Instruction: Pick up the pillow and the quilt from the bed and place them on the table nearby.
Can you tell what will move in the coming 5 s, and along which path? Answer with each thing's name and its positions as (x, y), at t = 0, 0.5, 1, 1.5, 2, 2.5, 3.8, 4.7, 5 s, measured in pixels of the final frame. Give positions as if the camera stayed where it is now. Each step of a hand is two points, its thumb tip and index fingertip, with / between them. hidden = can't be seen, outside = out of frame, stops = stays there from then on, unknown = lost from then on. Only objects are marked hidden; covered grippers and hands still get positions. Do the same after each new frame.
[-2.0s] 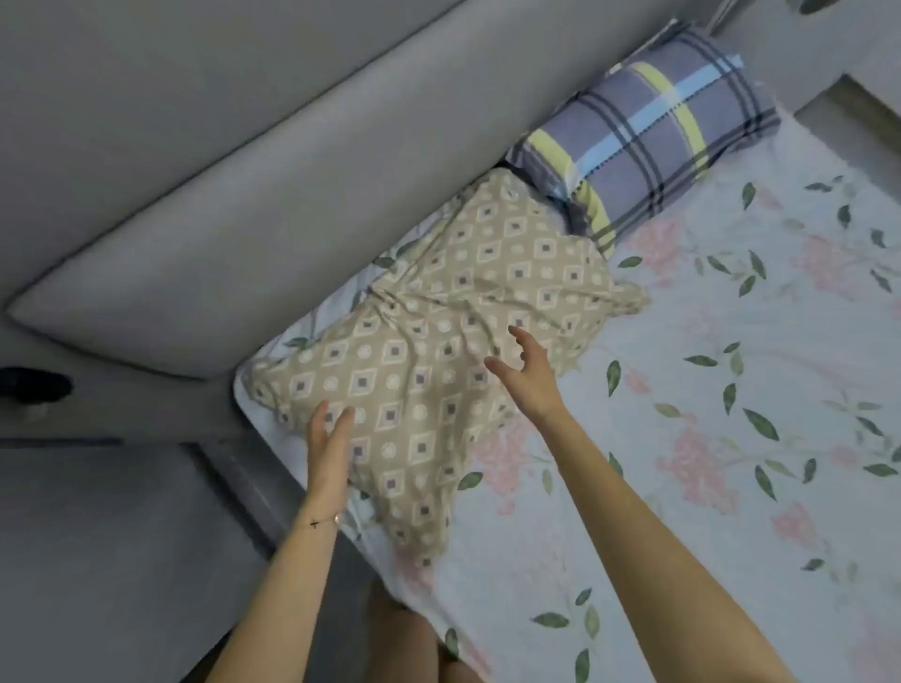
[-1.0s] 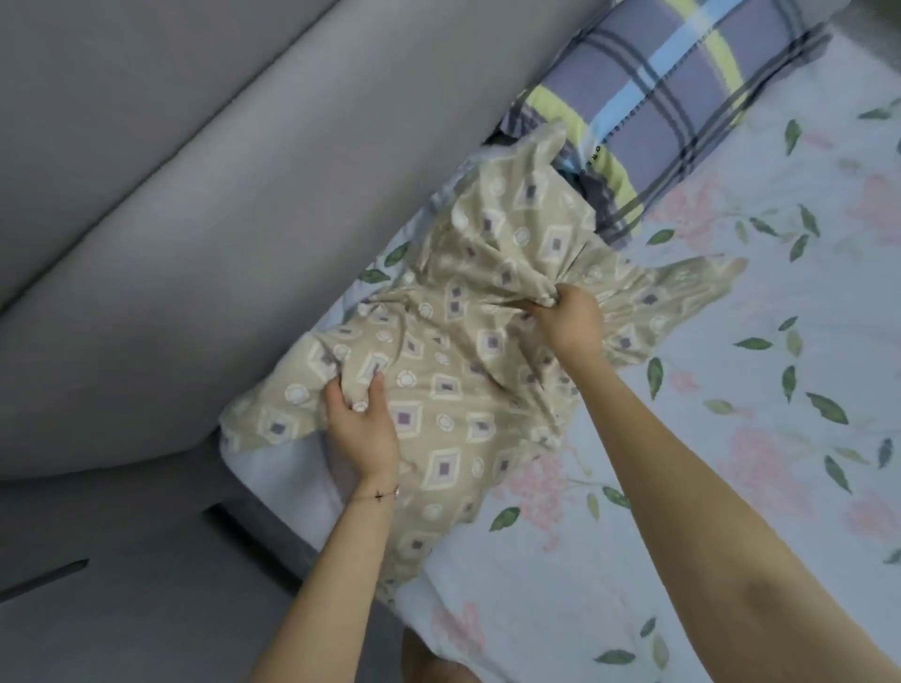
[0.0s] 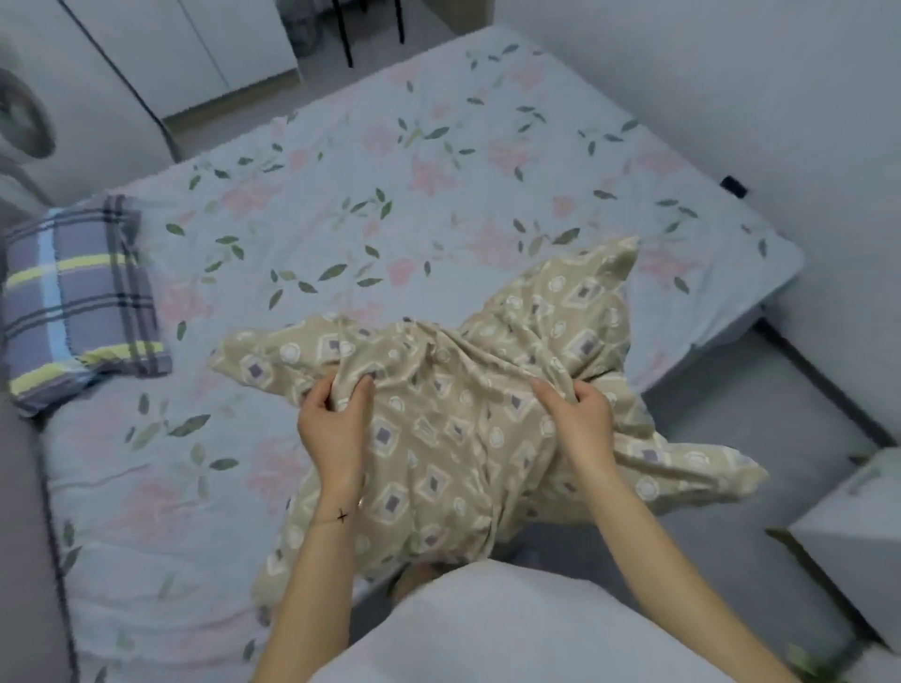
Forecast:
beige diamond-patterned pillow: (472, 423) (864, 445) outside outside outside outside hidden hidden hidden
left hand: (368, 377)/(364, 380) (795, 325)/(745, 340) outside outside outside outside outside (68, 557)/(53, 547) (55, 452)/(45, 447)
right hand: (533, 379)/(539, 380) outside outside outside outside outside (626, 638)/(576, 616) (179, 446)/(179, 419) (130, 395)/(140, 375)

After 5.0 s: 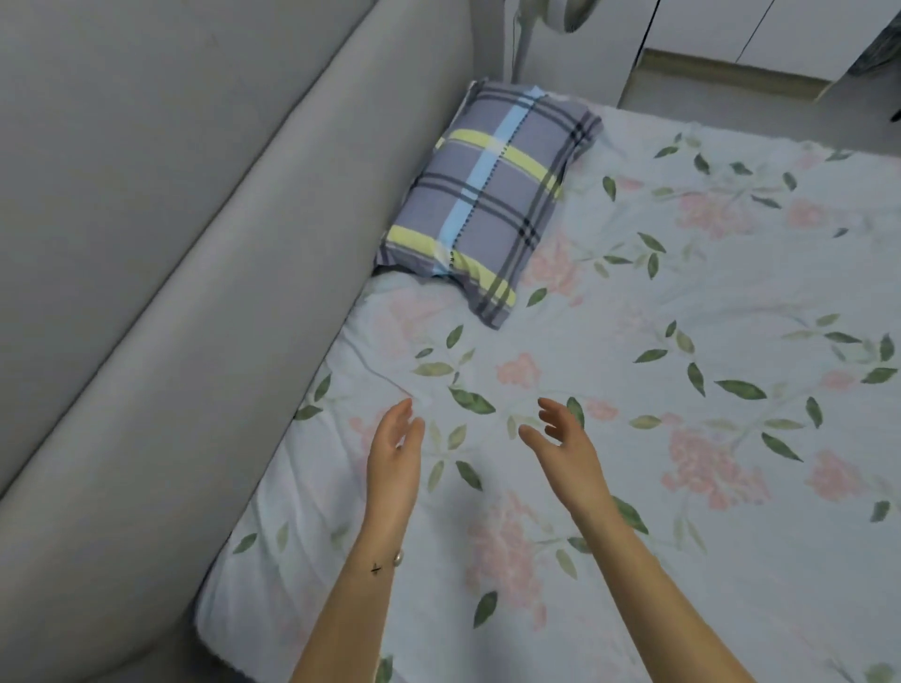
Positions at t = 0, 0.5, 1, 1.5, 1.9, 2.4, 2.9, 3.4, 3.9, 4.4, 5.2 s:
purple plaid pillow: (486, 190) (486, 190) (478, 227) (463, 325) (447, 377) (452, 460) (446, 459) (493, 535) outside hidden hidden
left hand: (418, 420)/(411, 396) (422, 343)/(419, 335) (436, 346)/(436, 340) (416, 415)/(410, 411) (342, 487)/(350, 489) (310, 507)/(295, 517) (355, 482)/(321, 475) (395, 512)/(366, 499) outside unknown
right hand: (522, 424)/(538, 396) (494, 302)/(518, 304) (481, 316)/(494, 334) (470, 394)/(464, 406) (438, 442)/(453, 438) (472, 490)/(486, 479) (536, 428)/(572, 434) (606, 576)/(629, 594) unknown

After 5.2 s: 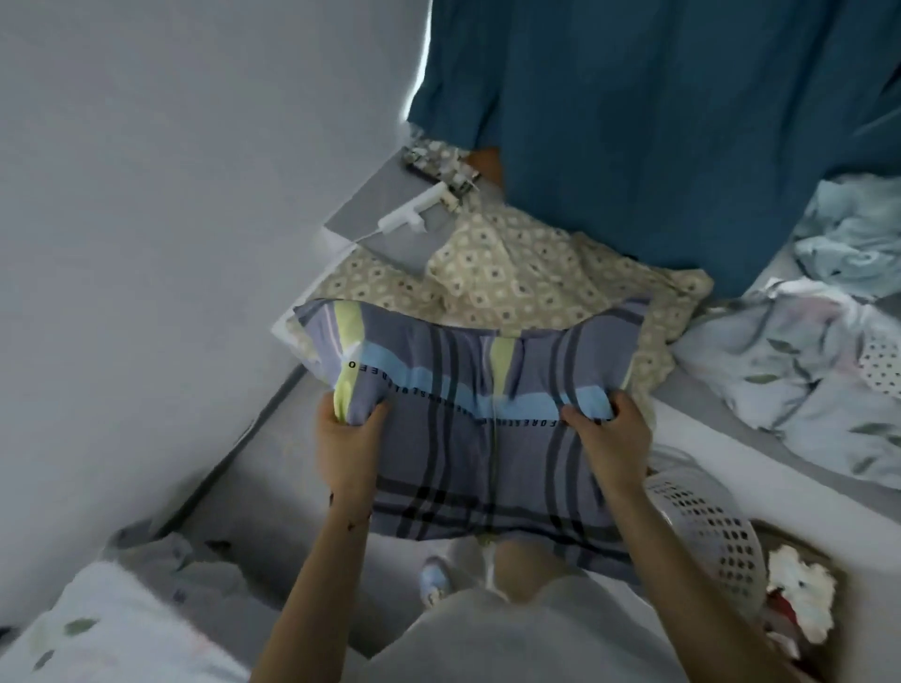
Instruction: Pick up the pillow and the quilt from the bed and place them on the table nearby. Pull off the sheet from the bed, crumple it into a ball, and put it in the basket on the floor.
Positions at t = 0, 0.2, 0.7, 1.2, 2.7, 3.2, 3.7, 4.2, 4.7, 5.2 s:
purple plaid pillow: (486, 430) (543, 350) (577, 240) (555, 254) hidden hidden hidden hidden hidden hidden
floral bed sheet: (113, 634) (113, 634) (113, 634) (113, 634) (113, 634) (113, 634) (113, 634) outside outside outside
left hand: (385, 398)/(363, 387) (459, 309)/(442, 298) (501, 193)/(490, 183) (486, 227)/(463, 211) outside outside outside outside outside outside
right hand: (567, 405)/(588, 403) (620, 350)/(642, 353) (659, 259)/(680, 268) (635, 290)/(668, 305) outside unknown

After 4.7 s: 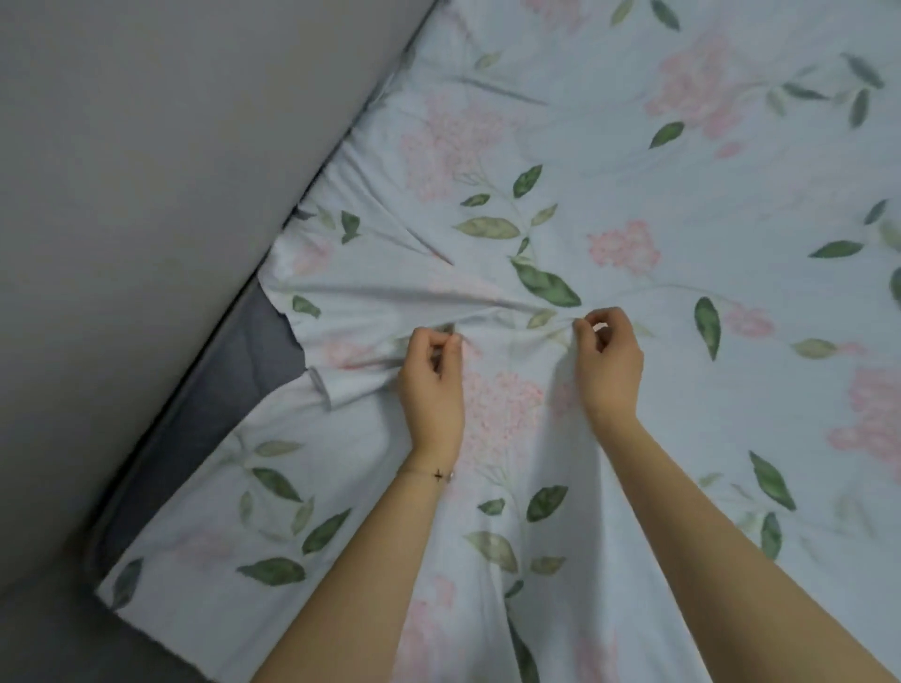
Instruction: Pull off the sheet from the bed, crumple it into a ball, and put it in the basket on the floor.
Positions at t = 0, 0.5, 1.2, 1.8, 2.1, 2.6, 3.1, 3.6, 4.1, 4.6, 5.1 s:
floral bed sheet: (619, 324) (706, 363) outside outside (738, 418) (738, 418) outside outside outside outside outside
left hand: (452, 341)/(454, 357) (574, 397)/(557, 387) outside outside outside outside outside outside outside (898, 472)/(891, 487) outside
right hand: (584, 319)/(584, 330) (677, 380)/(671, 394) outside outside outside outside outside outside outside outside outside

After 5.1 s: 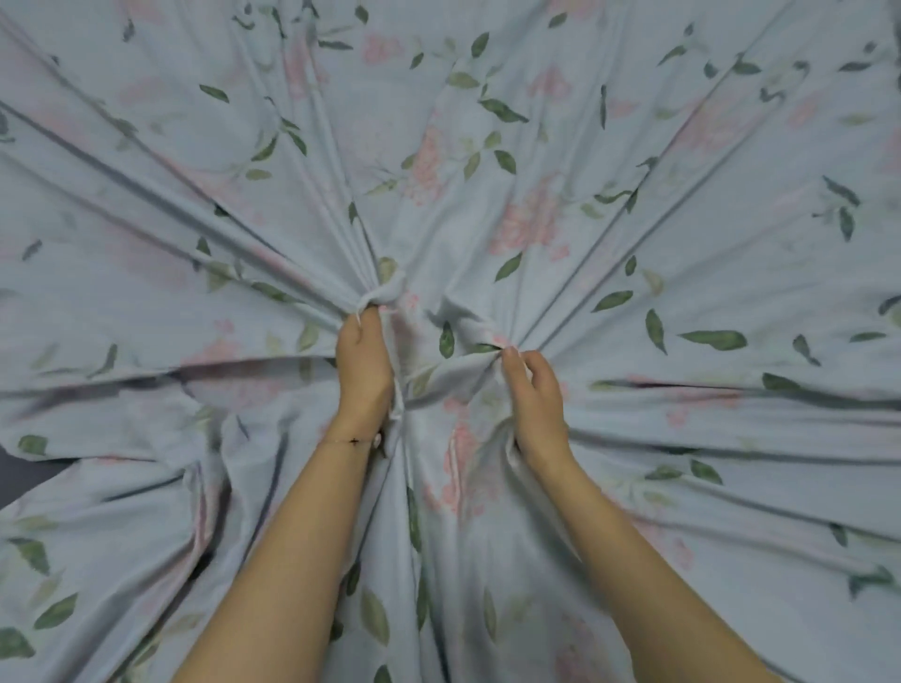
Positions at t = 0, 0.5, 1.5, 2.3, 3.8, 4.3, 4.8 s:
floral bed sheet: (450, 345) (617, 318) (614, 260) (599, 159) (546, 121) (504, 213) (448, 202)
left hand: (369, 303)/(383, 296) (636, 373)/(623, 326) (629, 228)/(603, 193) (595, 204)/(583, 187) (525, 71)/(521, 88) (479, 207)/(486, 223) (364, 172)/(335, 156)
right hand: (507, 349)/(507, 380) (718, 379)/(791, 355) (704, 227)/(745, 198) (698, 163)/(688, 188) (639, 112)/(635, 132) (606, 223)/(596, 254) (461, 142)/(484, 97)

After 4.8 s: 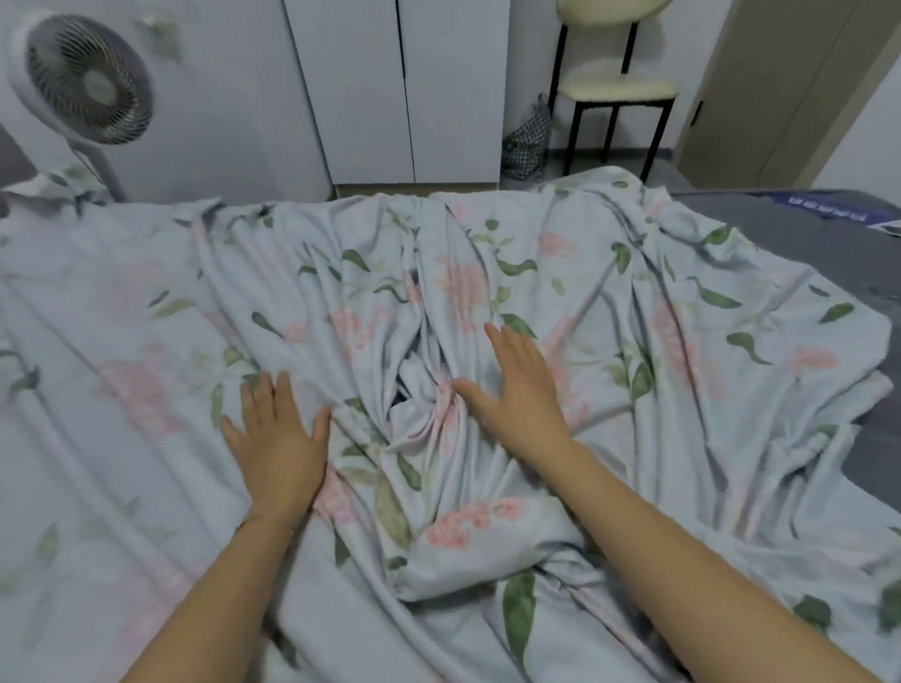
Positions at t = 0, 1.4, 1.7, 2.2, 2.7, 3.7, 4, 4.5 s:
floral bed sheet: (436, 451) (342, 493) (305, 432) (300, 385) (351, 471) outside outside hidden
left hand: (321, 405)/(288, 381) (220, 413)/(178, 381) (241, 351)/(198, 325) (229, 327)/(239, 346) (142, 442)/(146, 498) outside outside unknown
right hand: (454, 376)/(487, 320) (338, 407)/(363, 349) (301, 363)/(326, 304) (332, 302)/(346, 318) (349, 421)/(369, 465) (497, 574)/(523, 639) outside unknown

